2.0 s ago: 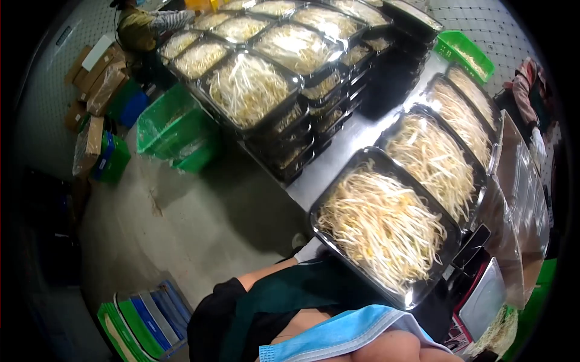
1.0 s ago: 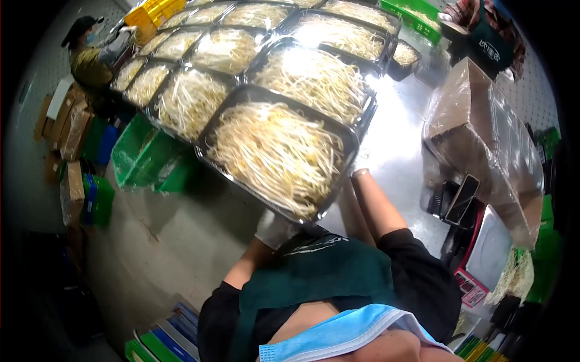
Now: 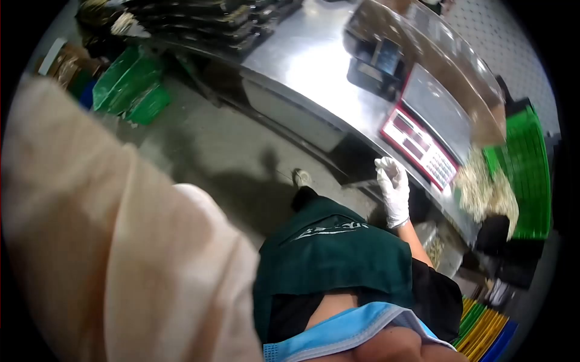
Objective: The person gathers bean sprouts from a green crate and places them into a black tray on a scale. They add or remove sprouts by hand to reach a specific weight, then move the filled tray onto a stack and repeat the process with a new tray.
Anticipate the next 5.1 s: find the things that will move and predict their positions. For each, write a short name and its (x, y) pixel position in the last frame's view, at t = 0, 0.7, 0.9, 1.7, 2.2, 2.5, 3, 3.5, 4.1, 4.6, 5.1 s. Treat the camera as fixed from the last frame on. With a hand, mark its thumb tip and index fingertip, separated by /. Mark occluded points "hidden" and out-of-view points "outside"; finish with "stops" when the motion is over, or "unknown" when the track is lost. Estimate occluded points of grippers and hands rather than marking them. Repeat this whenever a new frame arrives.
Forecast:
black plastic tray: hidden (495, 227) (495, 226) (448, 131) (418, 147) (418, 143) (444, 127) (443, 120) (454, 113) stops
small handful of bean sprouts: hidden hidden hidden hidden hidden hidden (485, 177) (450, 125) (449, 117) stops
loose pile of bean sprouts: (474, 184) (474, 184) (474, 184) (474, 184) (474, 184) (474, 184) (474, 184) (474, 184) (471, 167) (471, 164) (469, 158)
left hand: (155, 289)/(54, 230) (480, 179)/(485, 164) (441, 159)/(442, 134) (380, 57)/(357, 34) (400, 97)/(381, 71) (435, 110)/(428, 95) (467, 115)/(464, 109) (452, 107)/(449, 100) (448, 168)/(449, 144) (453, 143)/(452, 127) (455, 144)/(451, 127)
right hand: (378, 175)/(385, 161) (490, 233)/(490, 235) (496, 234)/(495, 239) (454, 154)/(463, 133) (453, 155)/(457, 144) (461, 175)/(464, 163) (493, 179)/(493, 172) (482, 194)/(490, 189) (474, 168)/(480, 166) (482, 139)/(488, 141) (477, 126)/(478, 125)

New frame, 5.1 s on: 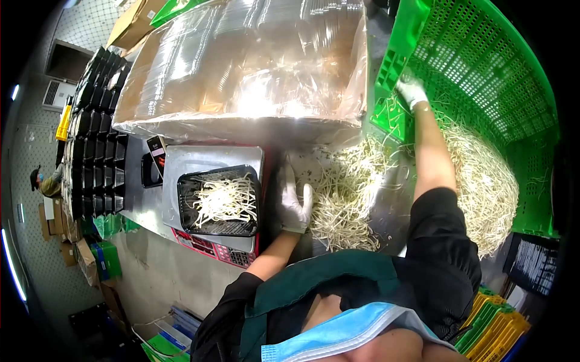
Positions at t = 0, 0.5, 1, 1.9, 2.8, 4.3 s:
loose pile of bean sprouts: (347, 195) (354, 206) (358, 221) (345, 232) (350, 232) (347, 240)
left hand: (308, 186)/(287, 166) (333, 182)/(329, 185) (353, 210)/(351, 207) (331, 234)/(342, 206) (339, 240)/(334, 208) (329, 271)/(341, 238)
right hand: (390, 79)/(396, 72) (382, 161)/(380, 154) (356, 175)/(361, 160) (344, 246)/(354, 222) (361, 245)/(374, 206) (356, 263)/(366, 240)

